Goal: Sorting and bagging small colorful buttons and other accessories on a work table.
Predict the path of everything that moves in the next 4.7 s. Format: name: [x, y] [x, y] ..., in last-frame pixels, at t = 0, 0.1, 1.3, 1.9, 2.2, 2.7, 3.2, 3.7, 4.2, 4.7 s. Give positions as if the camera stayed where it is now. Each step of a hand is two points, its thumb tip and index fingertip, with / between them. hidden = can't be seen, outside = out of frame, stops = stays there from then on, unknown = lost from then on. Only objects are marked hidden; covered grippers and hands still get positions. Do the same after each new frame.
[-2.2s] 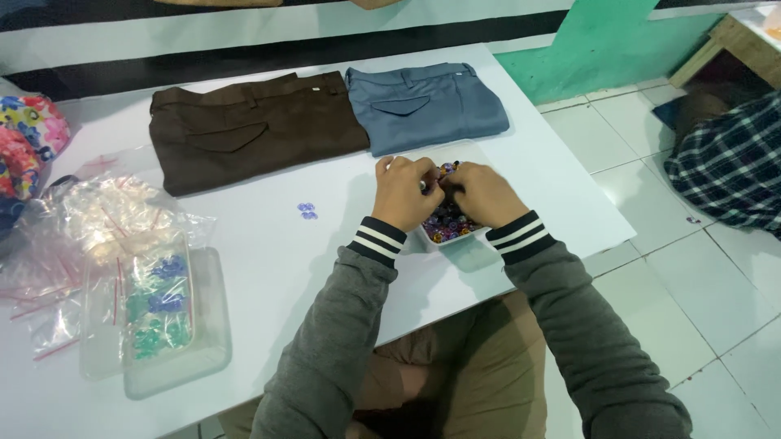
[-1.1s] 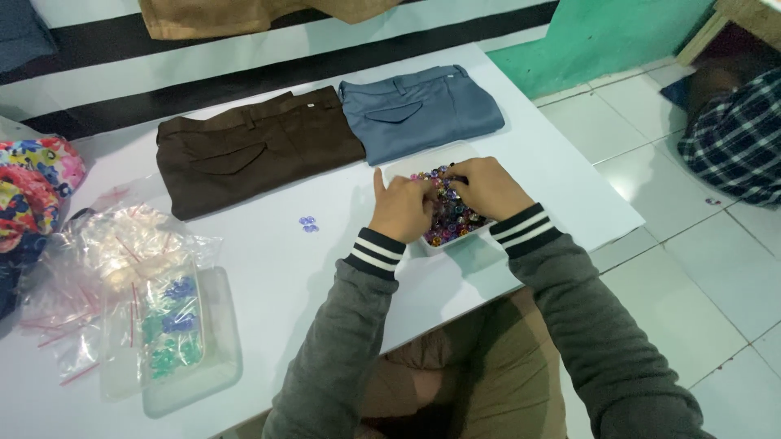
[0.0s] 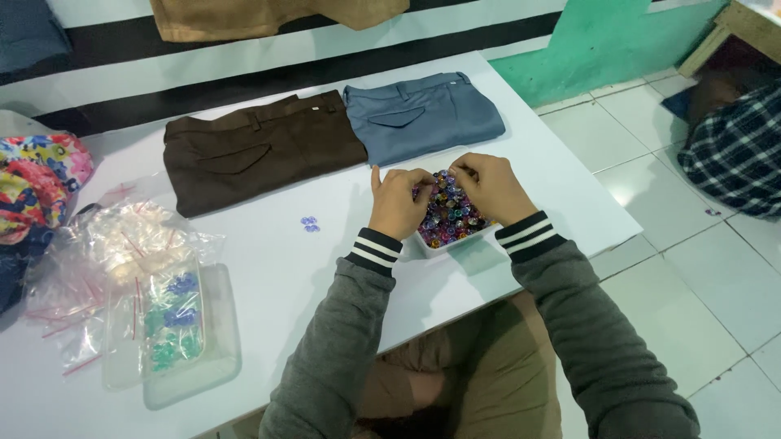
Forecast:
left hand: [428, 187]/[434, 182] [428, 177]/[434, 170] [455, 186]/[455, 178] [437, 193]/[436, 189] [426, 187]/[425, 182] [421, 186]/[421, 181] [422, 185]/[425, 178] [407, 176]/[410, 169] [417, 184]/[417, 179] [411, 180]/[413, 182]
right hand: [455, 170]/[450, 169] [446, 173]/[444, 171] [471, 189]/[466, 173] [466, 208]/[456, 199] [452, 189]/[444, 181] [450, 188]/[439, 180] [444, 192]/[433, 175] [416, 212]/[412, 201] [454, 180]/[446, 170] [460, 179]/[450, 168]

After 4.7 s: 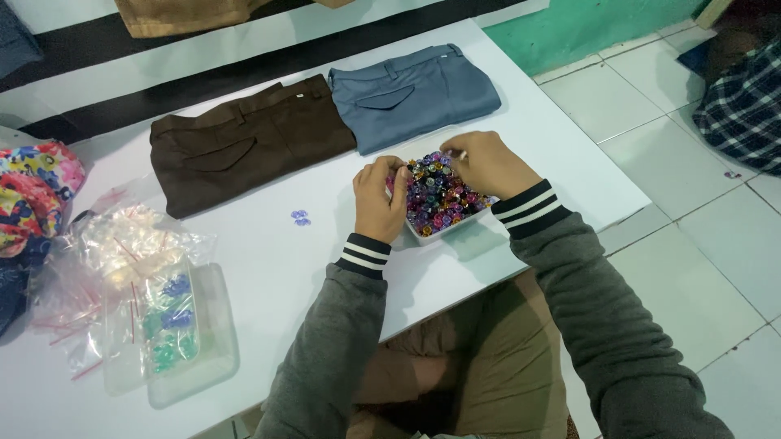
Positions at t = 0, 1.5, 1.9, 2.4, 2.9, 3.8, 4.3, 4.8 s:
translucent purple button: hidden hidden hidden hidden hidden [359, 202] [298, 226] [295, 227]
translucent purple button: hidden hidden hidden hidden hidden [395, 187] [311, 223] [306, 224]
left hand: [401, 167]/[404, 169] [411, 172]/[412, 161] [416, 176]/[416, 168] [414, 177]/[413, 169] [415, 178]/[415, 169] [359, 202]/[361, 194] [297, 240]/[298, 230] [297, 239]/[294, 227]
right hand: [455, 162]/[445, 151] [439, 170]/[431, 156] [461, 167]/[454, 159] [442, 172]/[436, 165] [441, 173]/[430, 160] [396, 191]/[387, 178] [314, 230]/[305, 214] [308, 230]/[302, 211]

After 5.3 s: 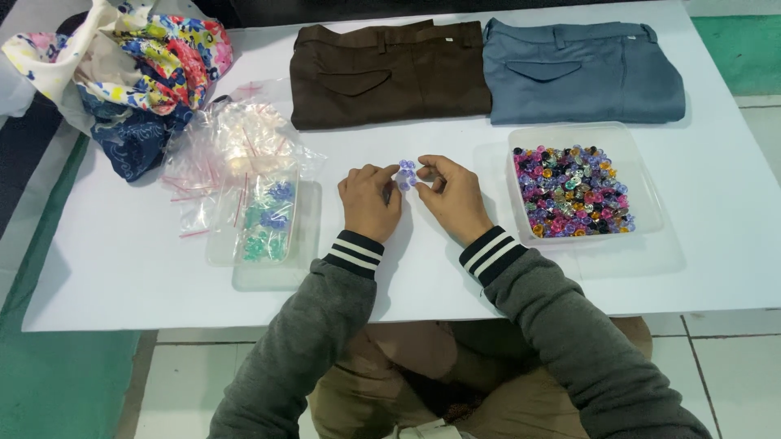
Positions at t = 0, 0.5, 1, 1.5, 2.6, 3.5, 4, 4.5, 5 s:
left hand: [393, 188]/[397, 172] [391, 188]/[394, 172] [394, 219]/[386, 193] [491, 237]/[506, 219] [534, 167]/[550, 163] [532, 158]/[559, 150] [574, 155]/[587, 137] [563, 163]/[567, 152] [561, 166]/[568, 154]
right hand: [419, 187]/[419, 164] [430, 188]/[424, 155] [442, 245]/[443, 208] [578, 217]/[574, 196] [576, 186]/[569, 175] [563, 182]/[551, 174] [589, 143]/[577, 147] [590, 185]/[579, 176] [600, 161]/[593, 147]

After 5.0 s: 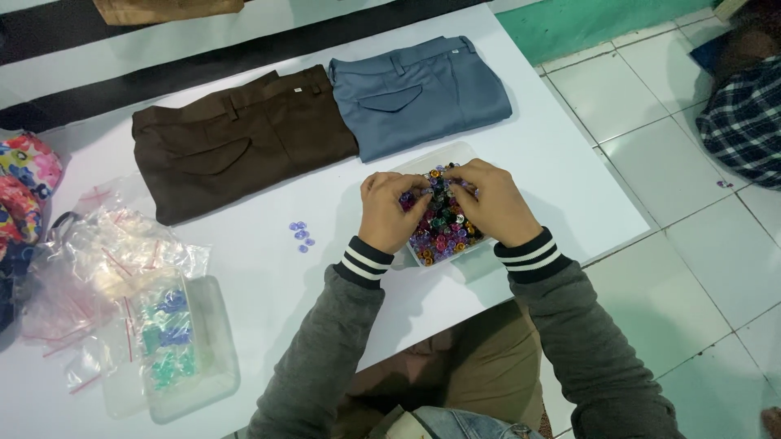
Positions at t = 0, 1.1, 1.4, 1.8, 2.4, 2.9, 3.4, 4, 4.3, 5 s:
left hand: [428, 195]/[429, 183] [432, 196]/[432, 197] [429, 197]/[430, 195] [426, 188]/[428, 184] [435, 181]/[437, 171] [446, 178]/[444, 157] [425, 182]/[427, 161] [430, 189]/[441, 171] [431, 191]/[439, 169] [292, 269]/[292, 262]
right hand: [454, 186]/[446, 174] [473, 188]/[458, 174] [459, 181]/[445, 174] [466, 180]/[450, 176] [463, 175]/[450, 166] [463, 188]/[446, 139] [456, 196]/[443, 180] [456, 193]/[443, 179] [448, 196]/[440, 182] [316, 269]/[313, 262]

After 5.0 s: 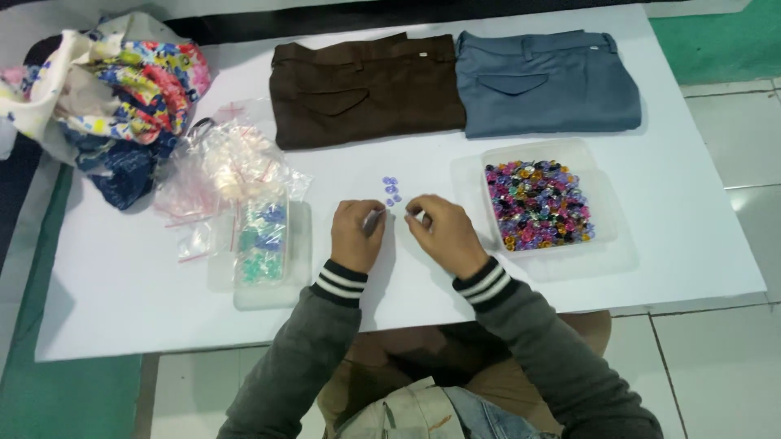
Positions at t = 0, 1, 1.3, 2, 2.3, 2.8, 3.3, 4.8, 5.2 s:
small clear zip bag: hidden hidden hidden hidden hidden [303, 182] [383, 145] [370, 133] [378, 143]
left hand: [381, 217]/[384, 210] [376, 213]/[380, 198] [379, 215]/[384, 200] [379, 203]/[378, 183] [351, 194]/[336, 175] [320, 189]/[320, 187] [358, 139]/[365, 140] [387, 145]/[387, 151] [384, 148]/[380, 155]
right hand: [409, 220]/[407, 213] [408, 205]/[404, 195] [408, 206]/[399, 196] [404, 195]/[396, 178] [407, 194]/[401, 182] [409, 196]/[403, 190] [396, 147]/[400, 137] [389, 153]/[384, 144] [396, 145]/[392, 141]

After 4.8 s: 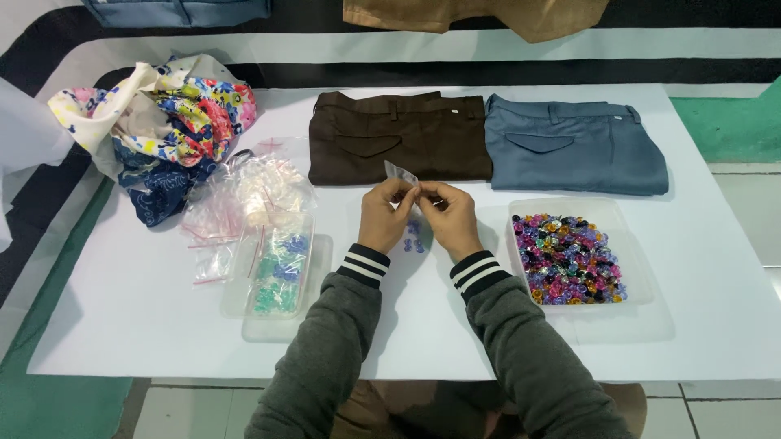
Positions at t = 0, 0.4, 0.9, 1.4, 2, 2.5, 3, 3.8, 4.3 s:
small clear zip bag: [402, 177] [408, 187] [410, 188] [398, 177] [409, 194] [410, 194] [392, 185] [399, 188] [408, 193]
translucent purple button: hidden hidden hidden hidden hidden hidden [412, 218] [409, 207] [420, 184]
left hand: [417, 189]/[416, 195] [414, 192]/[410, 198] [409, 194]/[407, 184] [403, 196]/[409, 185] [412, 210]/[415, 168] [417, 208]/[414, 174] [400, 200]/[389, 169] [407, 203]/[394, 172] [414, 208]/[403, 177]
right hand: [418, 197]/[414, 188] [426, 190]/[422, 186] [420, 188]/[418, 182] [418, 197]/[412, 176] [420, 190]/[418, 179] [422, 189]/[422, 182] [415, 210]/[416, 202] [414, 214]/[410, 211] [421, 187]/[421, 181]

